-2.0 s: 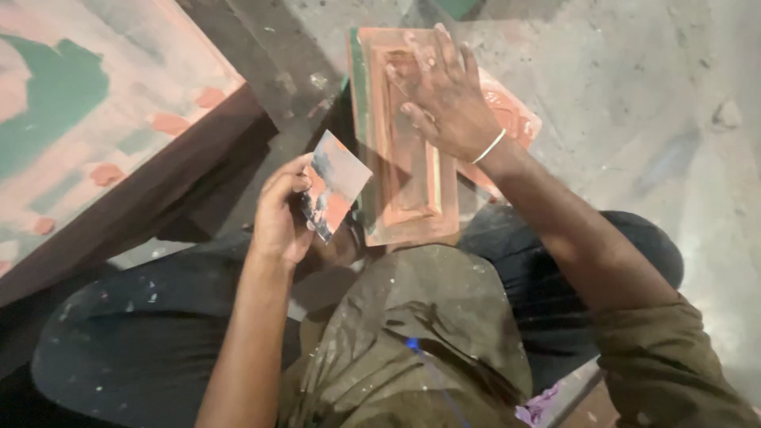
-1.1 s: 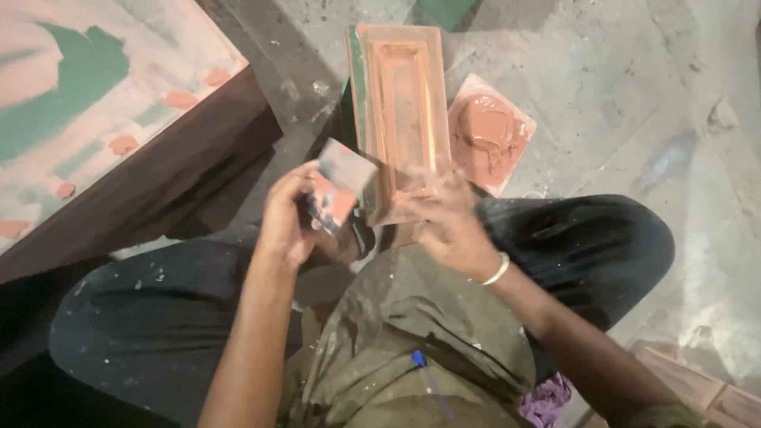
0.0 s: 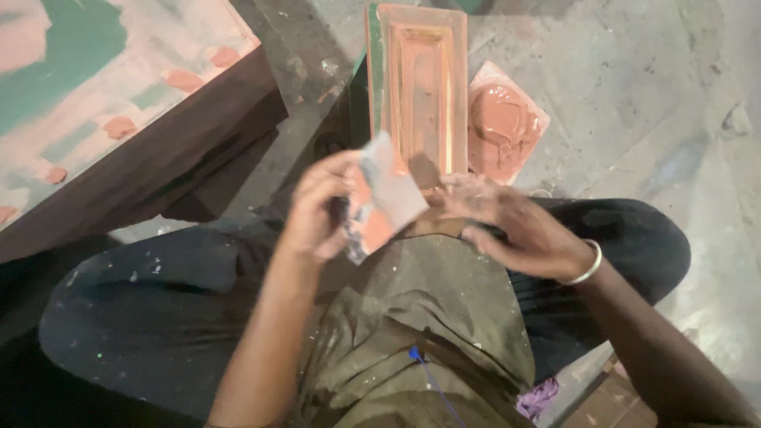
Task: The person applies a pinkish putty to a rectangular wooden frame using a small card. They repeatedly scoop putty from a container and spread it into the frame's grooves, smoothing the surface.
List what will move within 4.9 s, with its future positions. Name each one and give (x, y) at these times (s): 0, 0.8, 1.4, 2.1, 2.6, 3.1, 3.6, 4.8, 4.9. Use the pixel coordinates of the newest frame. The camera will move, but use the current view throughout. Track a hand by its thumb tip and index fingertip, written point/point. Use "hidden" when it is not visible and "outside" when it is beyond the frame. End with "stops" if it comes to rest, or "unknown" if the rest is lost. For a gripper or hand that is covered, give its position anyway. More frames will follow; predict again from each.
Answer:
small putty-smeared scraper card: (382, 197) (353, 176) (355, 210) (403, 261) (314, 185) (328, 176) (341, 180) (350, 227) (351, 219)
left hand: (348, 186)/(369, 158) (322, 175)/(341, 149) (323, 198)/(352, 177) (382, 237)/(403, 223) (288, 180)/(315, 149) (304, 174)/(331, 142) (313, 177)/(337, 148) (326, 212)/(347, 191) (317, 207)/(342, 185)
right hand: (467, 237)/(437, 198) (409, 229)/(409, 177) (417, 246)/(423, 181) (458, 266)/(455, 208) (409, 238)/(458, 188) (412, 236)/(438, 185) (405, 243)/(413, 197) (440, 230)/(422, 190) (430, 215)/(429, 165)

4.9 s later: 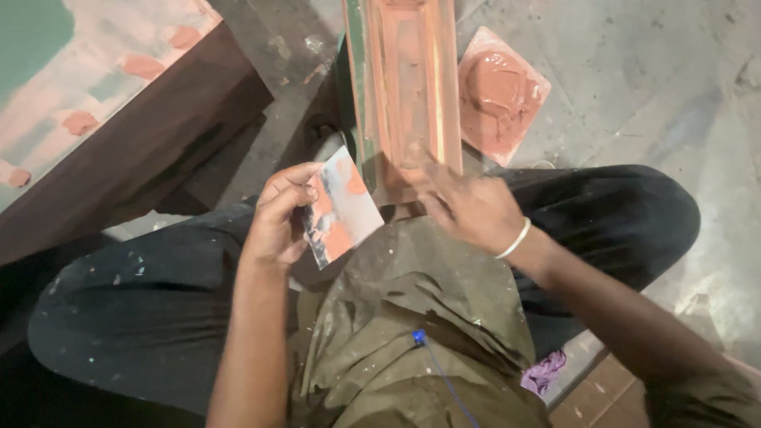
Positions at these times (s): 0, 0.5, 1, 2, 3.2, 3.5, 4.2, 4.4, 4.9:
small putty-smeared scraper card: (342, 207) (374, 243) (352, 213) (382, 226) (395, 201) (366, 178) (374, 157) (391, 169) (338, 143)
left hand: (307, 197)/(332, 173) (345, 224)/(366, 211) (323, 202)/(347, 181) (356, 209)/(378, 192) (366, 178)/(387, 161) (333, 163)/(355, 140) (342, 147)/(364, 128) (362, 151)/(381, 132) (308, 131)/(331, 102)
right hand: (424, 199)/(420, 146) (425, 235)/(403, 184) (432, 218)/(415, 166) (479, 194)/(455, 167) (453, 188)/(421, 144) (414, 103)/(407, 37) (445, 57)/outside (444, 104)/(411, 41) (383, 59)/outside

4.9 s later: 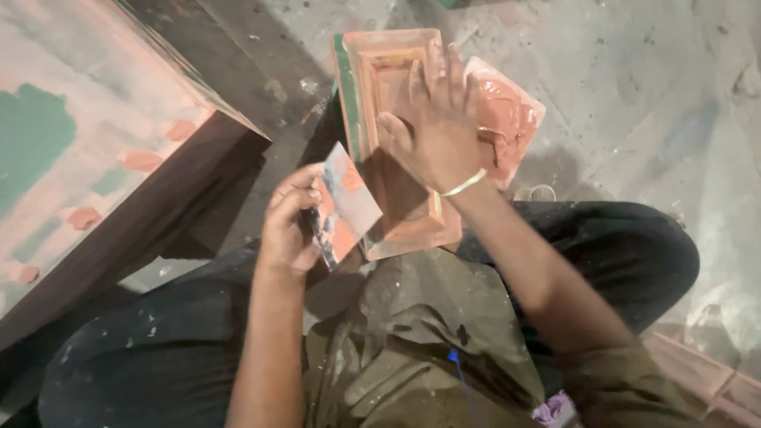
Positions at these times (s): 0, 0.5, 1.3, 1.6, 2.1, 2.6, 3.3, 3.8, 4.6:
small putty-smeared scraper card: (342, 206) (347, 198) (337, 204) (346, 197) (335, 203) (324, 205) (332, 236) (342, 210) (370, 204)
left hand: (312, 196)/(335, 165) (321, 193)/(339, 168) (307, 195)/(326, 169) (315, 192)/(329, 168) (300, 198)/(318, 170) (293, 203)/(309, 174) (307, 226)/(327, 198) (315, 198)/(339, 176) (342, 197)/(365, 168)
right hand: (387, 119)/(419, 60) (389, 142)/(383, 99) (361, 119)/(401, 73) (367, 125)/(365, 68) (394, 110)/(389, 57) (393, 207)/(392, 154) (463, 189)/(413, 182) (461, 66)/(407, 56) (478, 242)/(458, 192)

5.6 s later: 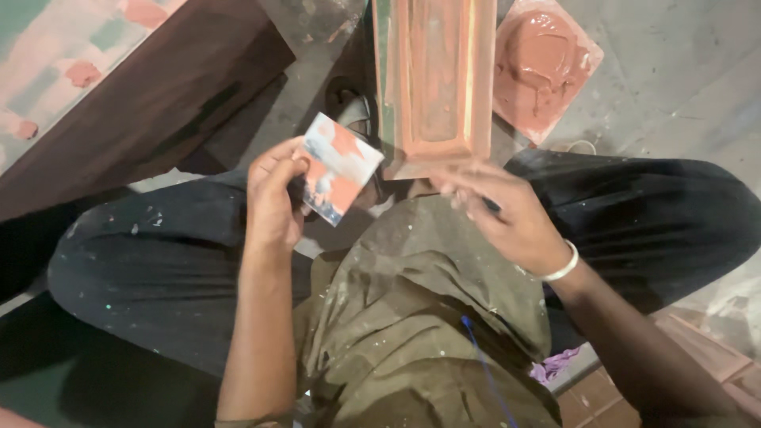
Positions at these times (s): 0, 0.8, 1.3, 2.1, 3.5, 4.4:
small putty-smeared scraper card: (339, 168) (349, 169) (348, 163) (353, 161) (344, 79) (356, 21)
left hand: (308, 162)/(324, 144) (315, 160)/(336, 144) (313, 154)/(335, 139) (319, 147)/(341, 131) (313, 73)/(328, 49) (313, 13)/outside
right hand: (468, 208)/(437, 178) (444, 174)/(409, 142) (456, 161)/(423, 131) (461, 131)/(417, 100) (449, 53)/(405, 18) (450, 3)/outside

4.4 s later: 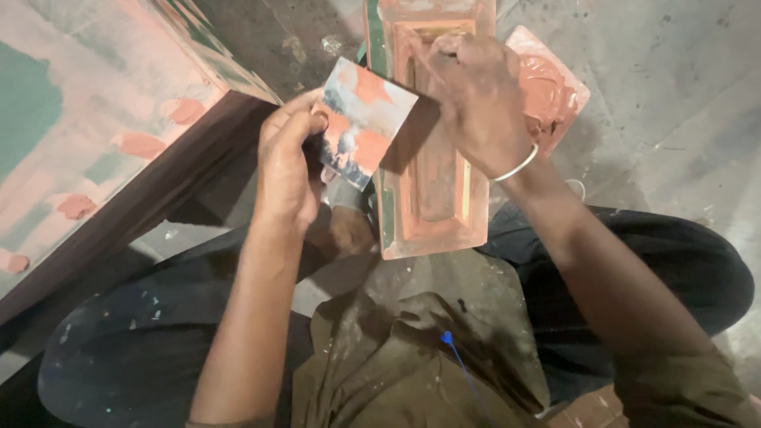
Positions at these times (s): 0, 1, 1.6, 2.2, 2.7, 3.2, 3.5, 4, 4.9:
small putty-smeared scraper card: (361, 121) (377, 123) (432, 196) (392, 116) (399, 113) (419, 156) (406, 159) (375, 126) (440, 196)
left hand: (319, 120)/(342, 97) (341, 114)/(362, 97) (412, 165)/(432, 158) (358, 109)/(377, 84) (359, 102)/(380, 79) (394, 133)/(415, 124) (373, 131)/(394, 122) (336, 115)/(353, 93) (420, 165)/(439, 161)
right hand: (452, 94)/(427, 51) (471, 85)/(446, 28) (516, 194)/(474, 181) (470, 75)/(456, 23) (479, 76)/(452, 26) (474, 169)/(431, 156) (505, 111)/(472, 80) (465, 98)/(443, 61) (534, 197)/(495, 178)

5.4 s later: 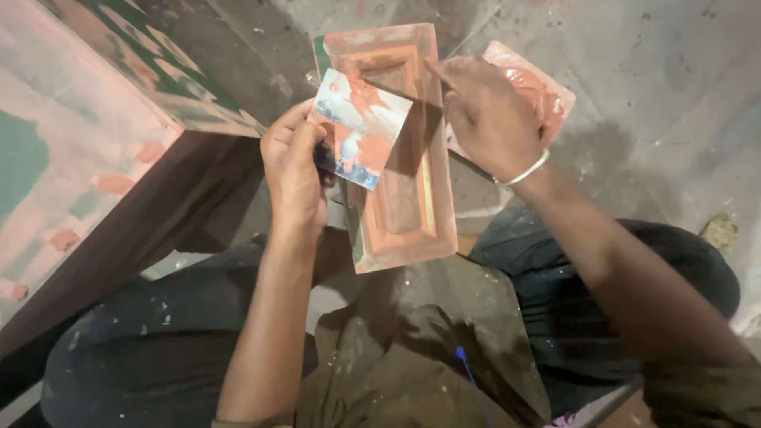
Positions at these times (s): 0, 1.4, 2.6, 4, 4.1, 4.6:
small putty-smeared scraper card: (358, 127) (325, 199) (351, 235) (431, 300) (432, 295) (422, 340)
left hand: (317, 122)/(333, 102) (295, 206)/(306, 177) (318, 236)/(330, 213) (405, 275)/(430, 263) (406, 274)/(429, 262) (400, 319)/(425, 304)
right hand: (462, 101)/(436, 63) (463, 205)/(443, 174) (472, 251)/(444, 223) (483, 293)/(438, 273) (490, 308)/(441, 290) (477, 348)/(442, 312)

